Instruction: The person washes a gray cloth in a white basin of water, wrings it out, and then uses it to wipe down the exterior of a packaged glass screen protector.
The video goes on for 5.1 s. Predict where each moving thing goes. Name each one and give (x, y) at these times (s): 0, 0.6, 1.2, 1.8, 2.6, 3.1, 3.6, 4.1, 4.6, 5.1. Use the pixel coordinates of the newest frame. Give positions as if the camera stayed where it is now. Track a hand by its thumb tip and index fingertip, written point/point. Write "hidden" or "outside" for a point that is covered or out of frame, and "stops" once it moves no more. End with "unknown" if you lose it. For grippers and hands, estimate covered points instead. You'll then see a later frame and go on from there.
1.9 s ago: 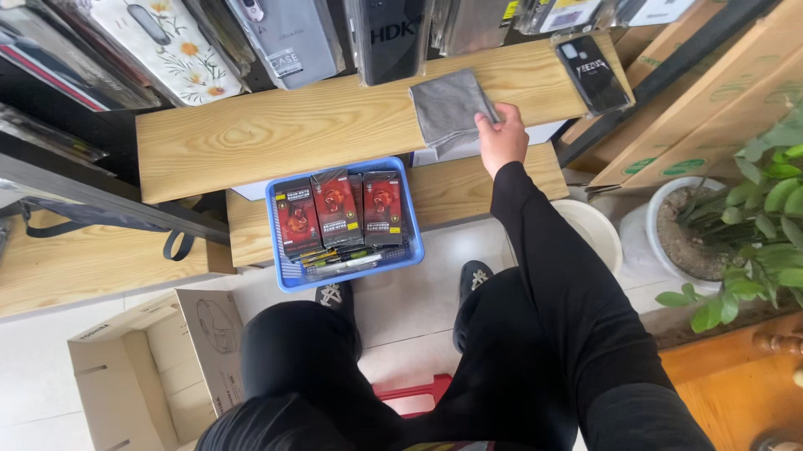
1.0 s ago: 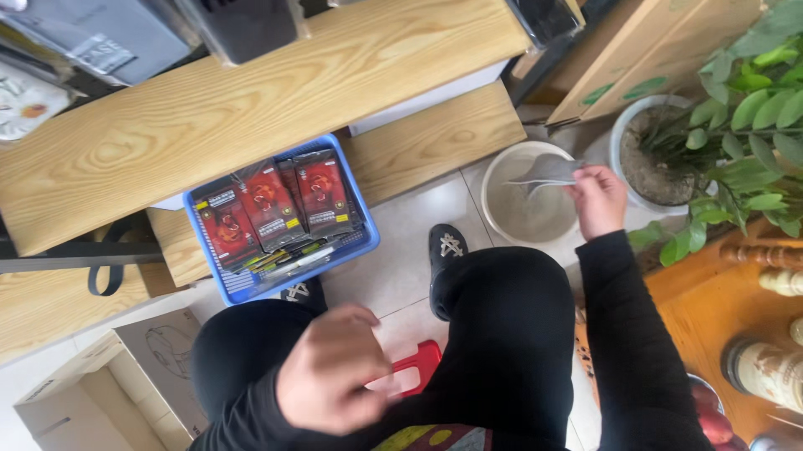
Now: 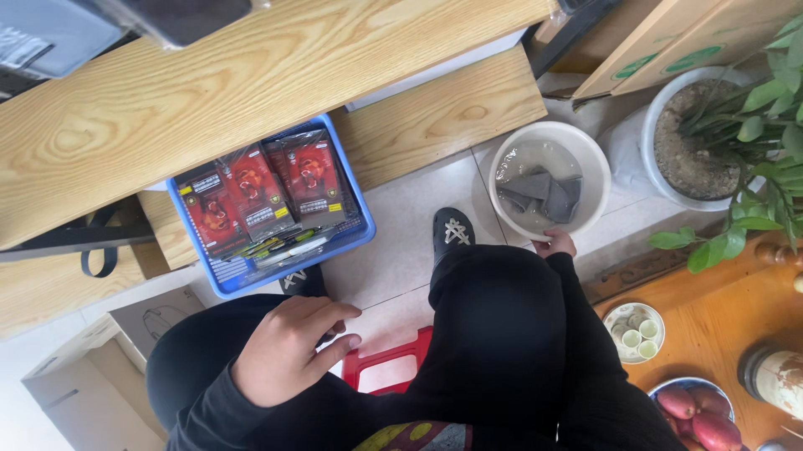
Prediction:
gray cloth: (540, 195) (549, 202) (403, 185) (239, 168) (169, 170) (215, 114) (193, 121) (203, 160) (200, 110) (186, 117)
white plastic basin: (548, 180) (559, 198) (360, 188) (179, 150) (137, 146) (151, 133) stops
left hand: (357, 340)/(357, 321) (286, 385)/(289, 367) (21, 325)/(25, 309) (113, 190)/(74, 165) (77, 165)/(18, 131) (225, 150)/(204, 115) (155, 76)/(189, 87) (132, 78)/(173, 79) (175, 112)/(178, 118) (148, 79)/(169, 70)
right hand: (545, 234)/(548, 233) (587, 244)/(596, 240) (515, 219)/(532, 202) (350, 142)/(359, 116) (221, 138)/(199, 111) (257, 146)/(225, 107) (142, 55)/(160, 65) (133, 74)/(161, 100) (216, 114)/(201, 88) (135, 53)/(150, 60)

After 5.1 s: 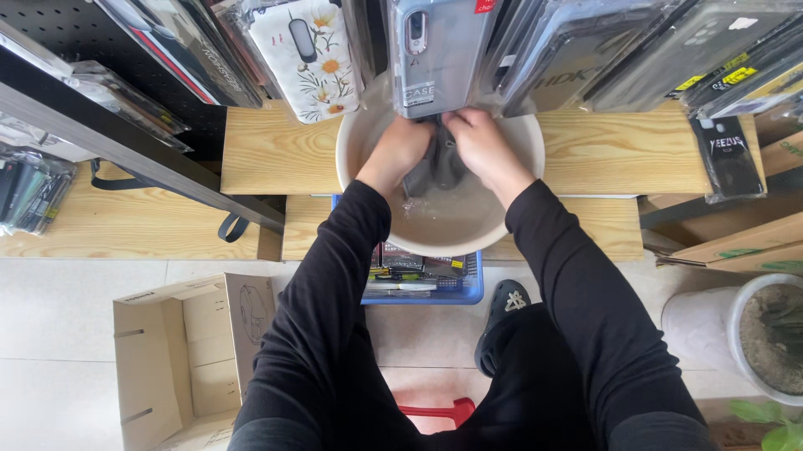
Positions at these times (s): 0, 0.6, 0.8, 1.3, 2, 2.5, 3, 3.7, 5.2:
gray cloth: (435, 158) (431, 162) (430, 156) (438, 163) (441, 166) (455, 254) (456, 370) (450, 383) (448, 341)
white plastic basin: (439, 163) (439, 163) (439, 163) (439, 163) (444, 170) (460, 268) (465, 370) (454, 388) (453, 353)
left hand: (435, 127)/(435, 124) (431, 112)/(424, 123) (421, 133)/(405, 135) (400, 166)/(402, 160) (389, 168)/(388, 143) (373, 206)/(378, 183) (391, 295)/(397, 270) (361, 229)/(353, 199) (442, 322)/(440, 324)
right hand: (440, 110)/(435, 115) (436, 117)/(438, 116) (446, 142)/(455, 125) (466, 191)/(465, 189) (456, 250)/(456, 253) (485, 363)/(486, 370) outside outside (471, 309)/(470, 316)

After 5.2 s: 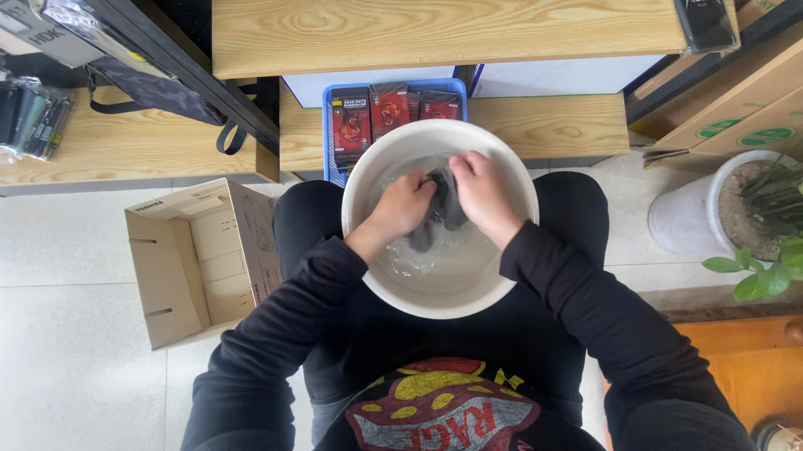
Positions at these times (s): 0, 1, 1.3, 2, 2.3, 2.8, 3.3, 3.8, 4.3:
gray cloth: (438, 207) (436, 214) (436, 226) (443, 203) (452, 219) (451, 196) (448, 204) (442, 204) (447, 223)
left hand: (431, 182)/(430, 190) (432, 186)/(423, 183) (415, 210)/(402, 198) (438, 158)/(446, 176) (446, 167)/(456, 185) (445, 168)/(455, 184) (454, 193)/(443, 196) (433, 196)/(428, 193) (440, 165)/(454, 185)
right hand: (456, 161)/(456, 174) (444, 186)/(450, 180) (467, 209)/(464, 196) (449, 169)/(442, 189) (455, 169)/(447, 193) (461, 162)/(450, 176) (455, 179)/(473, 183) (453, 187)/(458, 182) (453, 159)/(448, 179)

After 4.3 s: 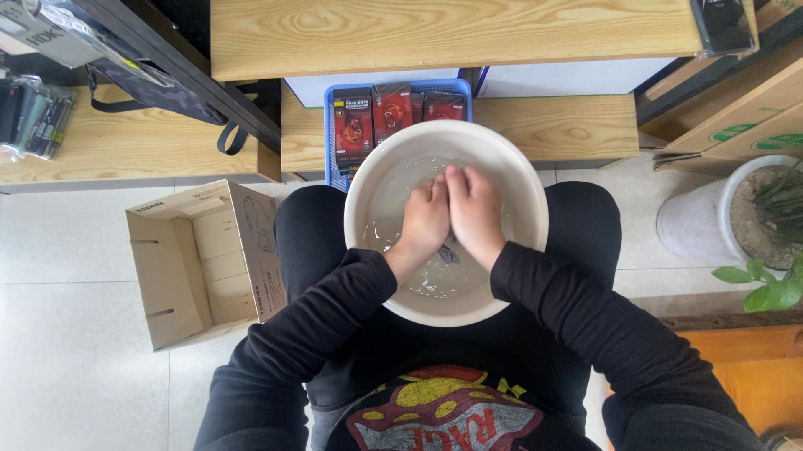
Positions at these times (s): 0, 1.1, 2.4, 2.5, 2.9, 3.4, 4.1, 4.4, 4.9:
gray cloth: (448, 232) (455, 236) (442, 208) (446, 207) (448, 200) (442, 212) (447, 232) (455, 233) (449, 222)
left hand: (441, 174)/(455, 193) (447, 178)/(461, 197) (433, 176)/(442, 192) (442, 181)/(452, 200) (445, 180)/(458, 197) (433, 173)/(448, 184) (428, 224)/(419, 213) (446, 248)/(430, 228) (446, 261)/(434, 228)
right hand: (454, 168)/(449, 188) (458, 164)/(450, 184) (446, 185)/(444, 203) (452, 172)/(448, 191) (459, 170)/(448, 186) (445, 190)/(439, 209) (459, 227)/(471, 222) (469, 214)/(468, 207) (472, 224)/(468, 217)

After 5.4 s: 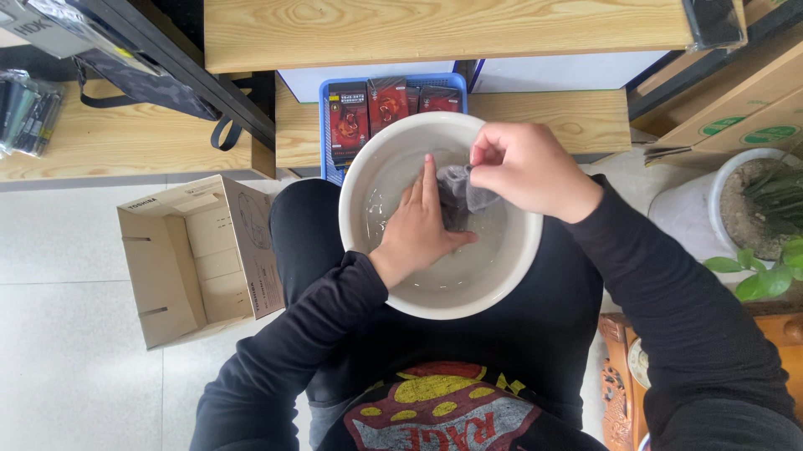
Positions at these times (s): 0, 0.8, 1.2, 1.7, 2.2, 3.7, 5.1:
gray cloth: (462, 194) (455, 177) (457, 174) (444, 191) (433, 201) (435, 196) (462, 184)
left hand: (476, 239)/(429, 153) (436, 170)/(459, 144) (451, 165)/(475, 133) (418, 188)/(431, 150) (409, 193)/(414, 195) (421, 196)/(419, 195) (439, 183)/(457, 157)
right hand: (468, 174)/(475, 167) (498, 191)/(495, 162) (422, 201)/(439, 141) (437, 213)/(439, 207) (433, 216)/(442, 219) (434, 199)/(447, 206) (445, 208)/(462, 199)

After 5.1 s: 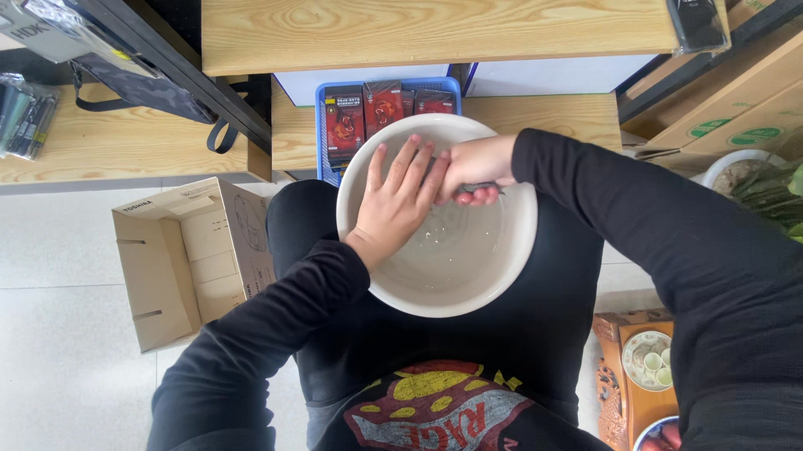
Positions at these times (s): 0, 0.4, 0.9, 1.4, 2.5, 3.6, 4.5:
gray cloth: (454, 183) (430, 190) (423, 184) (422, 180) (428, 181) (437, 171) (484, 105)
left hand: (432, 181)/(449, 155) (417, 186)/(413, 190) (433, 198)/(430, 201) (442, 196)/(430, 204) (424, 186)/(416, 190) (430, 178)/(426, 166) (440, 56)/(423, 70)
right hand: (438, 206)/(455, 197) (430, 202)/(445, 207) (429, 167)/(438, 169) (428, 154)/(434, 158) (435, 168)/(446, 173) (452, 176)/(454, 156) (535, 74)/(552, 34)

